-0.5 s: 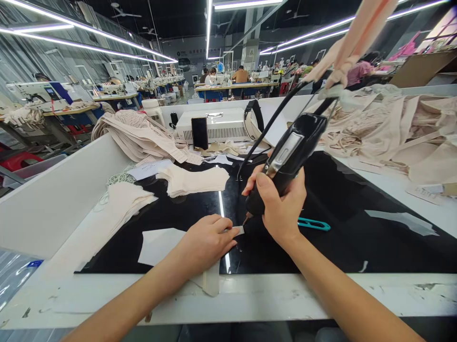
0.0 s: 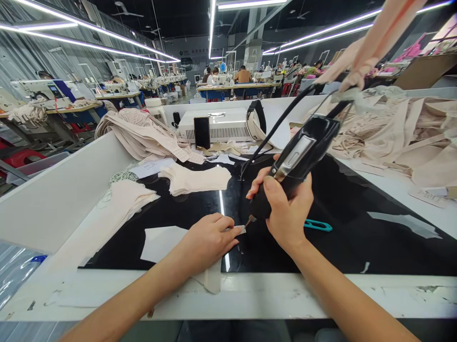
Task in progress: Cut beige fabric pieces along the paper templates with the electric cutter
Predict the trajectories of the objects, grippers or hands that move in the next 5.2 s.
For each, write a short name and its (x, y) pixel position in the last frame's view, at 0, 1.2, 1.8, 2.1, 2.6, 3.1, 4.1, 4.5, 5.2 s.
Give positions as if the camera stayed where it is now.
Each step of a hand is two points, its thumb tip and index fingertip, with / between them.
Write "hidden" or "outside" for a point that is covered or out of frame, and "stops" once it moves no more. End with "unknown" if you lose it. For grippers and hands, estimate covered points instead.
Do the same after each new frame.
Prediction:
black electric cutter: (295, 165) (300, 166) (276, 165) (289, 165) (290, 170) (296, 169) (303, 178) (308, 184) (308, 188)
pale beige fabric piece: (187, 245) (201, 248) (202, 249) (202, 249) (202, 249) (202, 248) (200, 242) stops
left hand: (237, 239)/(240, 230) (225, 240)/(225, 247) (225, 239)/(226, 246) (225, 240)/(226, 246) (225, 241)/(228, 243) (225, 241)/(228, 243) (205, 243)/(225, 236) (200, 245)/(218, 245) (209, 244)/(220, 247)
right hand: (253, 176)/(269, 174) (262, 176)/(277, 171) (245, 176)/(258, 172) (255, 175)/(270, 170) (255, 182)/(269, 169) (255, 182)/(269, 174) (258, 190)/(275, 182) (257, 197)/(276, 188) (256, 204)/(276, 196)

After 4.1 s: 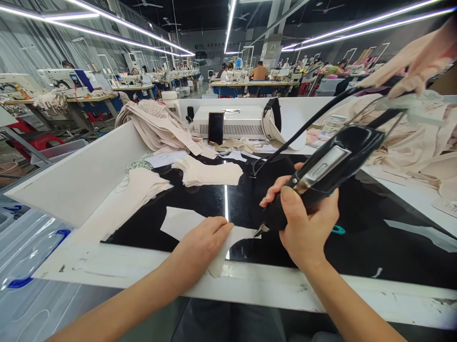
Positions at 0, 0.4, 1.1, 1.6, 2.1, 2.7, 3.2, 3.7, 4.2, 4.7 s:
black electric cutter: (324, 175) (329, 181) (330, 185) (328, 188) (300, 167) (285, 163) (283, 163) (294, 174) (285, 167) (295, 167)
left hand: (213, 234)/(232, 229) (207, 235)/(224, 237) (216, 235)/(226, 239) (244, 282)/(241, 237) (249, 288)/(244, 239) (253, 293)/(246, 240) (251, 291)/(245, 241) (243, 280)/(235, 243) (244, 288)/(238, 244) (245, 287)/(238, 244)
right hand: (277, 183)/(292, 179) (275, 190)/(293, 184) (274, 197)/(292, 192) (271, 198)/(293, 193) (259, 177)/(275, 173) (250, 174)/(265, 172) (247, 172)/(263, 172) (248, 185)/(270, 182) (245, 179)/(266, 173) (250, 180)/(272, 178)

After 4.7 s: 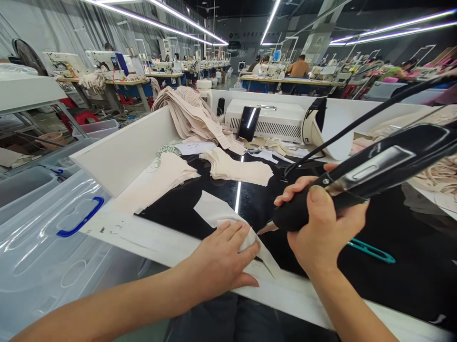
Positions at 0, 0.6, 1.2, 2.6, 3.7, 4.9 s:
black electric cutter: (364, 175) (345, 159) (402, 166) (374, 195) (347, 174) (357, 187)
pale beige fabric piece: (233, 222) (240, 229) (242, 224) (238, 228) (246, 229) (253, 240)
left hand: (260, 288)/(257, 244) (220, 231)/(233, 236) (233, 234)/(231, 245) (250, 243)/(261, 242) (253, 250)/(264, 243) (258, 252)/(257, 246)
right hand: (300, 180)/(322, 183) (301, 163)/(317, 166) (323, 170)/(355, 171) (316, 186)/(348, 177) (301, 170)/(329, 164) (297, 182)/(333, 174)

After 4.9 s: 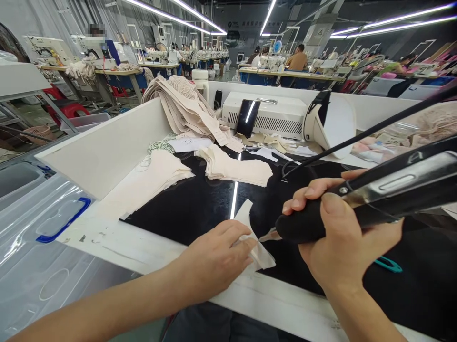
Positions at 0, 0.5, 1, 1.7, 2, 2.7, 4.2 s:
black electric cutter: (375, 196) (383, 200) (365, 185) (379, 191) (382, 190) (373, 193) (403, 162)
pale beige fabric piece: (250, 245) (243, 255) (245, 255) (246, 268) (241, 266) (244, 267) (241, 259)
left hand: (256, 259)/(254, 251) (249, 250)/(251, 245) (249, 252)/(254, 245) (243, 241)/(253, 243) (238, 224)/(248, 230) (242, 243)/(247, 237) (248, 231)/(248, 223)
right hand: (303, 188)/(344, 178) (306, 187)/(346, 180) (300, 178)/(339, 175) (304, 182)/(340, 179) (306, 185)/(337, 181) (307, 182)/(345, 176) (310, 161)/(335, 160)

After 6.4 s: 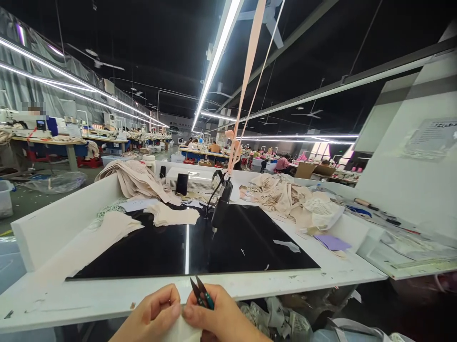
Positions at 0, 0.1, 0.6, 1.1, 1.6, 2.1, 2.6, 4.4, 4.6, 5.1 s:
pale beige fabric piece: (181, 331) (178, 337) outside outside (148, 321) (159, 310) (157, 312) (153, 316) (148, 317) (154, 303)
teal thread snips: hidden (198, 296) (187, 313) (198, 289) (192, 286) (182, 280) (180, 285) hidden (177, 279) (210, 260)
left hand: (184, 305)/(166, 317) (182, 323)/(168, 324) (175, 336)/outside (169, 284)/(165, 311) (184, 289)/(175, 308) (182, 295)/(177, 310) (181, 297)/(175, 313) (169, 304)/(164, 320) (165, 306)/(159, 322) (173, 278)/(169, 290)

